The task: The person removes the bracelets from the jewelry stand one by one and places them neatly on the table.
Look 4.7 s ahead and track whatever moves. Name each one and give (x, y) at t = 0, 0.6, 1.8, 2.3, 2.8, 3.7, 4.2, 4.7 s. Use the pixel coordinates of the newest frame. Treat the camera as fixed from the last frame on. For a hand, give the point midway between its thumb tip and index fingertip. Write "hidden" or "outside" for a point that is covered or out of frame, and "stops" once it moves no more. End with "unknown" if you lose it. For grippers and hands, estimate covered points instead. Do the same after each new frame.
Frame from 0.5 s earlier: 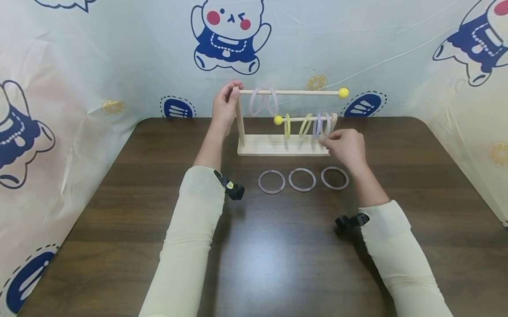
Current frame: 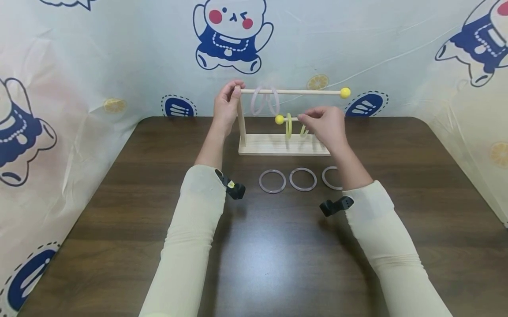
pale pink translucent bracelet: (272, 100) (272, 100) (273, 100) (274, 99) (275, 99) (282, 97) (287, 96) (291, 97)
right hand: (294, 116) (275, 101) (269, 98) (268, 99) (269, 98) (276, 95) (282, 94) (286, 95)

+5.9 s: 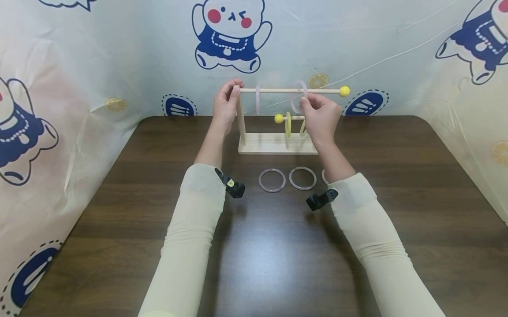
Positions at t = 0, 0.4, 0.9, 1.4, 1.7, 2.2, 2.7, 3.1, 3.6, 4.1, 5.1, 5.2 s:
pale pink translucent bracelet: (299, 96) (302, 97) (309, 95) (315, 97) (316, 98) (317, 99) (322, 99) (323, 99) (328, 98) (333, 98) (341, 97) (342, 98)
right hand: (297, 94) (300, 95) (307, 94) (313, 95) (314, 97) (316, 97) (321, 97) (323, 97) (326, 97) (331, 97) (340, 96) (341, 96)

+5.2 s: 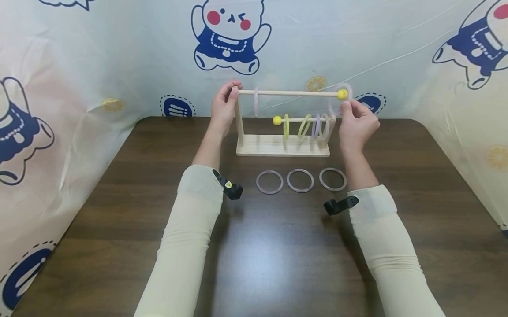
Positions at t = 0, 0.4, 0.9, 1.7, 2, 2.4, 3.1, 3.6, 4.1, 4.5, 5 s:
pale pink translucent bracelet: (341, 100) (342, 100) (345, 102) (348, 112) (350, 116) (351, 123) (352, 136) (355, 144) (362, 150) (369, 153) (373, 161)
right hand: (339, 99) (341, 100) (345, 104) (351, 113) (352, 116) (353, 122) (356, 136) (359, 143) (365, 149) (372, 153) (378, 159)

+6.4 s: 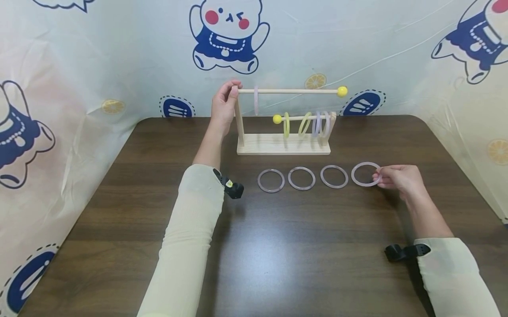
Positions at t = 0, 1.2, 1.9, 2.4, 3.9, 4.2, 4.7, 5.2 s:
right hand: (370, 172) (371, 177) (366, 160) (335, 128) (246, 100) (245, 102) (248, 100) (250, 98)

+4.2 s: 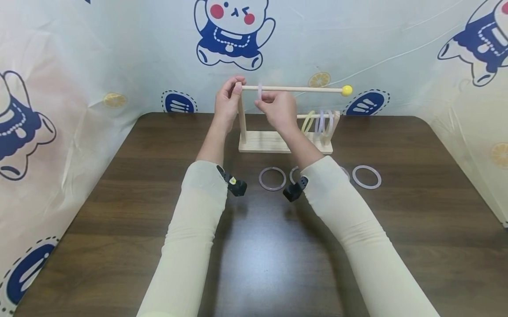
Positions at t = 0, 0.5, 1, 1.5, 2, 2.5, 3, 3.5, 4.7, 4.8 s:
pale pink translucent bracelet: (260, 97) (261, 97) (262, 95) (264, 94) (266, 93) (271, 93) (276, 93) (280, 94) (287, 94) (287, 95)
right hand: (249, 99) (252, 97) (254, 95) (257, 95) (259, 95) (265, 94) (270, 94) (275, 96) (281, 96) (281, 95)

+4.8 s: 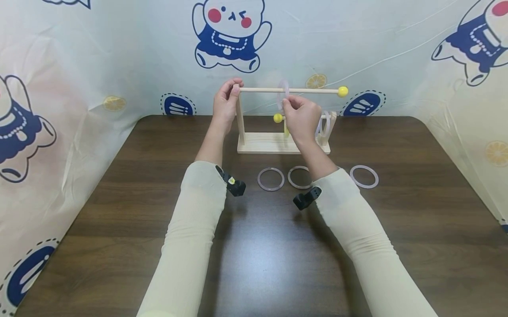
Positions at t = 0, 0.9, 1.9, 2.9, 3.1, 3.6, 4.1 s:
pale pink translucent bracelet: (284, 96) (290, 95) (295, 94) (299, 95) (300, 95) (303, 94) (305, 92)
right hand: (278, 97) (283, 95) (288, 94) (293, 95) (294, 96) (296, 95) (298, 94)

